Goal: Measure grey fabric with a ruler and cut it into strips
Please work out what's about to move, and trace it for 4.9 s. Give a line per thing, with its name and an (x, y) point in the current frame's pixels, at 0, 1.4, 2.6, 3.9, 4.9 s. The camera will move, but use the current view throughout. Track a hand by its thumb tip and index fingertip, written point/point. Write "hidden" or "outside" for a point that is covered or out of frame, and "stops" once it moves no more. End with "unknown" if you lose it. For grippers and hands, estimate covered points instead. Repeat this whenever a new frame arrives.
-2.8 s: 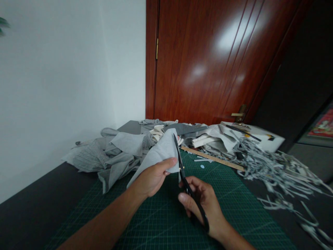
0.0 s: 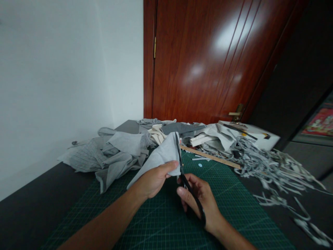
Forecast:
light grey fabric piece: (161, 156) (165, 157) (150, 149) (150, 145) (151, 146)
left hand: (181, 163)/(185, 168) (185, 166)/(185, 174) (161, 143)/(158, 136) (168, 150)/(154, 136) (170, 152)/(158, 139)
right hand: (174, 192)/(178, 188) (174, 189)/(177, 187) (170, 199)/(174, 194) (174, 202)/(175, 193) (176, 193)/(176, 193)

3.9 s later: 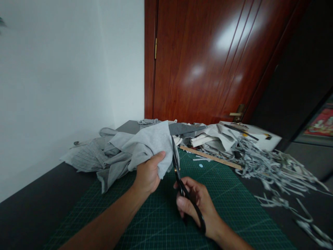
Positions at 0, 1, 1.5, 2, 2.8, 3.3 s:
left hand: (168, 150)/(155, 136) (171, 152)/(159, 139) (171, 153)/(159, 139) (171, 153)/(160, 140) (173, 156)/(163, 143) (174, 157)/(166, 147)
right hand: (175, 201)/(176, 193) (176, 192)/(176, 193) (178, 197)/(178, 194) (175, 193)/(178, 193) (177, 195)/(177, 191) (178, 192)/(178, 191)

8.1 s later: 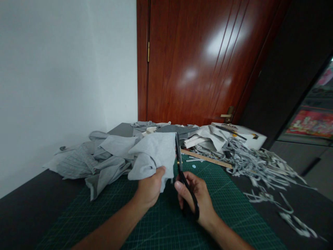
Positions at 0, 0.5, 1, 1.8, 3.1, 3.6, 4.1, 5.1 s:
black tailor scissors: (182, 178) (175, 182) (172, 187) (169, 191) stops
light grey fabric piece: hidden hidden hidden (132, 145) (130, 144) (136, 145) (140, 148) hidden
right hand: (171, 185)/(176, 186) (168, 197)/(172, 193) (165, 208)/(169, 200) (163, 220)/(167, 204) (170, 223)/(165, 205) (170, 221)/(165, 205) (173, 216)/(165, 202) (171, 210)/(166, 203)

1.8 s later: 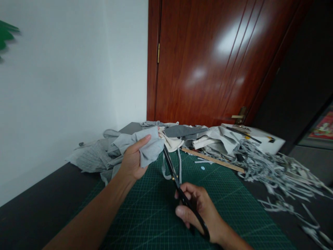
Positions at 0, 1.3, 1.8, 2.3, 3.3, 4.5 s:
light grey fabric piece: (144, 143) (142, 142) (147, 143) (151, 146) hidden (151, 147)
left hand: (154, 137)/(156, 127) (159, 144)/(158, 125) (164, 149)/(161, 127) (167, 152)/(167, 132) unknown
right hand: (172, 217)/(176, 203) (180, 220)/(175, 203) (180, 219)/(174, 203) (183, 214)/(174, 200) (182, 208)/(175, 201) (173, 203)/(176, 200)

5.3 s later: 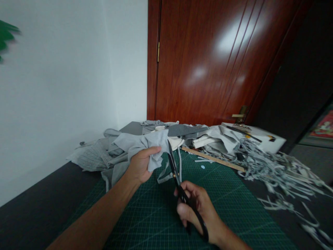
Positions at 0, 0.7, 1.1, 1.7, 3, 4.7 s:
light grey fabric piece: (149, 144) (152, 146) (153, 147) (153, 146) (156, 149) hidden
left hand: (164, 150)/(166, 144) (164, 154)/(169, 148) (163, 157)/(169, 152) (163, 158)/(167, 152) (170, 156)/(173, 156) unknown
right hand: (175, 211)/(176, 199) (178, 212)/(175, 197) (179, 211)/(175, 196) (181, 212)/(173, 197) (181, 202)/(175, 196) (173, 198)/(176, 198)

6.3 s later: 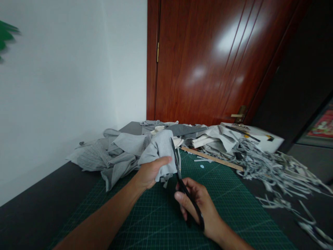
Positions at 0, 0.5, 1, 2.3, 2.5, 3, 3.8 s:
light grey fabric piece: (159, 151) (159, 151) (162, 153) (163, 155) (161, 153) (161, 150) (166, 152)
left hand: (174, 160)/(177, 160) (174, 160)/(177, 162) (176, 163)/(180, 166) (178, 165)/(179, 162) (174, 149)/(173, 148) (175, 153)/(172, 156) (180, 159)/(178, 158)
right hand: (173, 192)/(176, 194) (174, 192)/(177, 193) (174, 192)/(179, 192) (175, 189)/(180, 189) (174, 189)/(179, 190) (174, 195)/(178, 192) (177, 192)/(182, 188)

